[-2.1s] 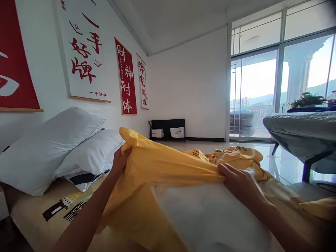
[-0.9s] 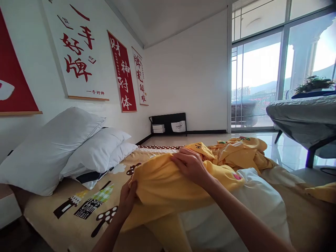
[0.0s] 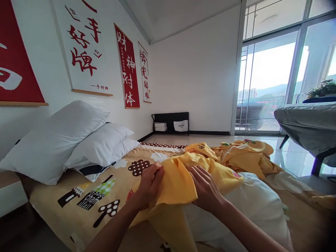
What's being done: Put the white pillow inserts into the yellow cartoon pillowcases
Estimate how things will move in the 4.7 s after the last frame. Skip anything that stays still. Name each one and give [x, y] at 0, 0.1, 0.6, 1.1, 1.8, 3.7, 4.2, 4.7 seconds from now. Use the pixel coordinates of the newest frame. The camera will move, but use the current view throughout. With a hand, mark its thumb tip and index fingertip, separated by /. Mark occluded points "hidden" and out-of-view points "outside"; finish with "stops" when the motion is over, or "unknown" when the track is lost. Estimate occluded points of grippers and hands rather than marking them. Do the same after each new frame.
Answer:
yellow cartoon pillowcase: [181, 188] [181, 188] [178, 188] [176, 190] [183, 188] [182, 185] [180, 184] [176, 194]
left hand: [162, 169]/[162, 175] [160, 168]/[161, 175] [157, 164]/[156, 170] [161, 167]/[161, 174] [171, 183]/[170, 191] [150, 171]/[149, 170] [152, 172]/[150, 176] unknown
right hand: [183, 180]/[182, 179] [183, 180]/[182, 182] [180, 178]/[182, 178] [183, 191]/[185, 184] [190, 198]/[187, 200] [168, 210]/[166, 218] [168, 214]/[168, 220] [172, 179]/[180, 183]

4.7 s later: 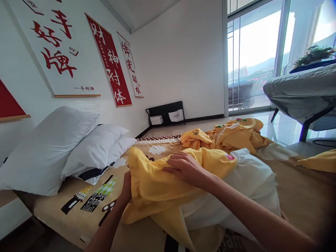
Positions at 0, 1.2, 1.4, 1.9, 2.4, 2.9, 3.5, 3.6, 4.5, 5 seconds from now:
yellow cartoon pillowcase: [168, 183] [170, 183] [172, 176] [183, 158] [184, 158] [171, 162] [170, 181] [168, 184] stops
white pillow insert: [236, 193] [236, 193] [236, 193] [236, 193] [236, 193] [240, 178] [219, 170] stops
right hand: [162, 170]/[172, 172] [173, 170]/[167, 158] [175, 152]/[178, 148] [199, 131]/[214, 129] [212, 119]/[216, 120] [190, 166]/[188, 154] [203, 179]/[198, 173] [203, 181]/[197, 176] [204, 183]/[198, 182] [207, 177]/[200, 173]

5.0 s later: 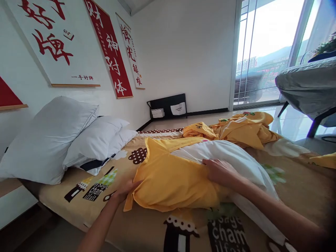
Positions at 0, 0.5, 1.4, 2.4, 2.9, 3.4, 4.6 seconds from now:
yellow cartoon pillowcase: [169, 178] [170, 176] [171, 176] [175, 188] [176, 181] [188, 172] [174, 177]
left hand: [144, 179]/[147, 183] [145, 171]/[151, 174] [143, 173]/[143, 178] [154, 194]/[152, 192] [146, 175]/[145, 176] [153, 152]/[160, 152] [149, 205]/[151, 196]
right hand: [210, 172]/[203, 167] [180, 193]/[179, 194] [207, 189]/[203, 192] [215, 201]/[207, 200] [212, 194]/[207, 195] [172, 188]/[173, 193] [170, 189]/[176, 191]

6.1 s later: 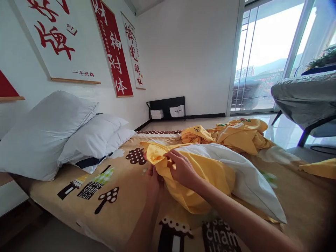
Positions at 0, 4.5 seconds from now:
yellow cartoon pillowcase: [192, 175] [173, 184]
left hand: [158, 163]/[159, 161] [128, 186]/[128, 185]
right hand: [170, 165]/[163, 160] [210, 165]/[221, 173]

